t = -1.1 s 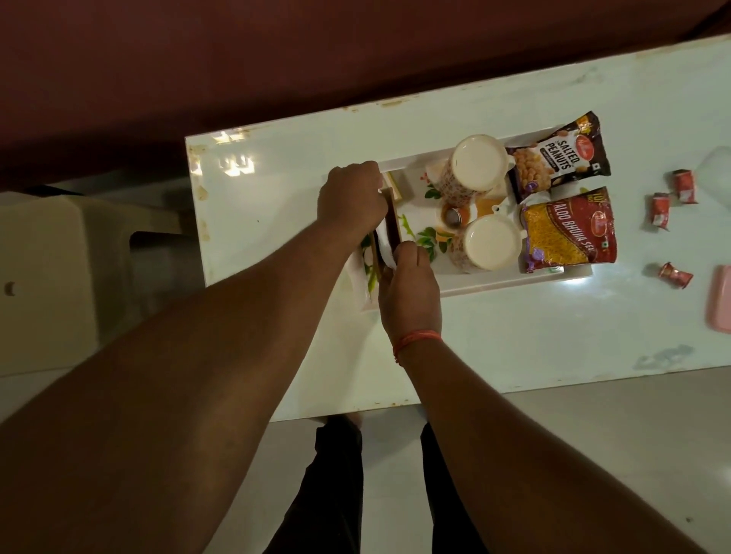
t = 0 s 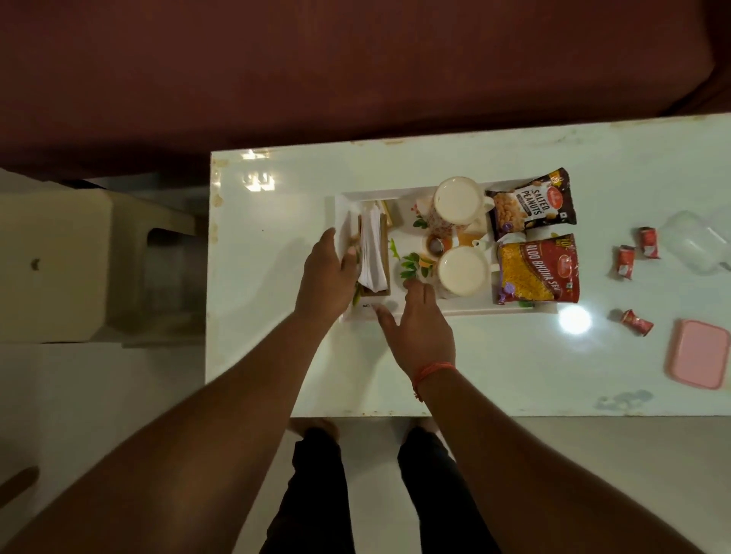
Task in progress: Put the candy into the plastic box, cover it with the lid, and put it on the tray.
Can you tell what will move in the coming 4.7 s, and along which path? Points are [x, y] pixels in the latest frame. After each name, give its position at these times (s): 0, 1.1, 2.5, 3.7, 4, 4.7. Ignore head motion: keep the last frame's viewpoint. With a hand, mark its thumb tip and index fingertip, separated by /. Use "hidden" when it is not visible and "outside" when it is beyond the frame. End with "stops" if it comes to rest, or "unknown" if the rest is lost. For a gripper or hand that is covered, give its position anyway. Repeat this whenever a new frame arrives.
red wrapped candy: [649, 242] [649, 242] [653, 237] [706, 233] stops
red wrapped candy: [626, 262] [626, 262] [673, 249] [671, 262] [675, 264] outside
red wrapped candy: [637, 322] [637, 322] outside outside outside hidden
left hand: [350, 247]/[333, 228] [552, 373]/[536, 308] [679, 254]/[658, 218] [665, 244]/[643, 243] [662, 245]/[646, 246] [646, 247]/[647, 243]
right hand: [378, 305]/[407, 282] [555, 351]/[595, 313] outside [725, 313]/[725, 299] [711, 305]/[715, 287] outside

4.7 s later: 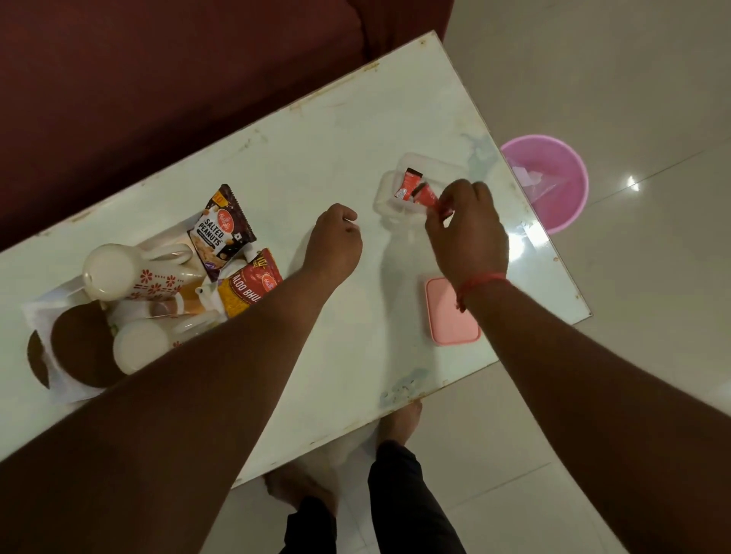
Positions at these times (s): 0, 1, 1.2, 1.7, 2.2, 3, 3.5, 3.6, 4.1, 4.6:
red wrapped candy: [408, 184] [325, 232] [324, 232] [317, 230] [317, 230] hidden hidden hidden hidden hidden
red wrapped candy: [426, 196] [332, 257] [331, 255] [328, 255] [328, 255] hidden hidden hidden hidden hidden
clear plastic box: [425, 183] [335, 237] [335, 235] [328, 237] [328, 237] hidden hidden hidden hidden hidden
pink plastic lid: [452, 312] [452, 312] [452, 312] [452, 312] [438, 302] [327, 231] stops
left hand: [346, 228]/[354, 220] [323, 262]/[315, 234] [324, 262]/[307, 231] [324, 271]/[307, 261] [363, 341]/[351, 318] [303, 246]/[303, 236] [307, 250]/[298, 236] [309, 252]/[296, 235] [313, 248]/[290, 217] [308, 239]/[292, 218]
right hand: [434, 208]/[443, 206] [363, 256]/[360, 238] [365, 253]/[362, 235] [377, 243]/[398, 225] [415, 326]/[448, 292] [353, 227]/[351, 212] [360, 230]/[352, 218] [361, 231]/[352, 214] [362, 228]/[347, 206] [350, 238]/[345, 218]

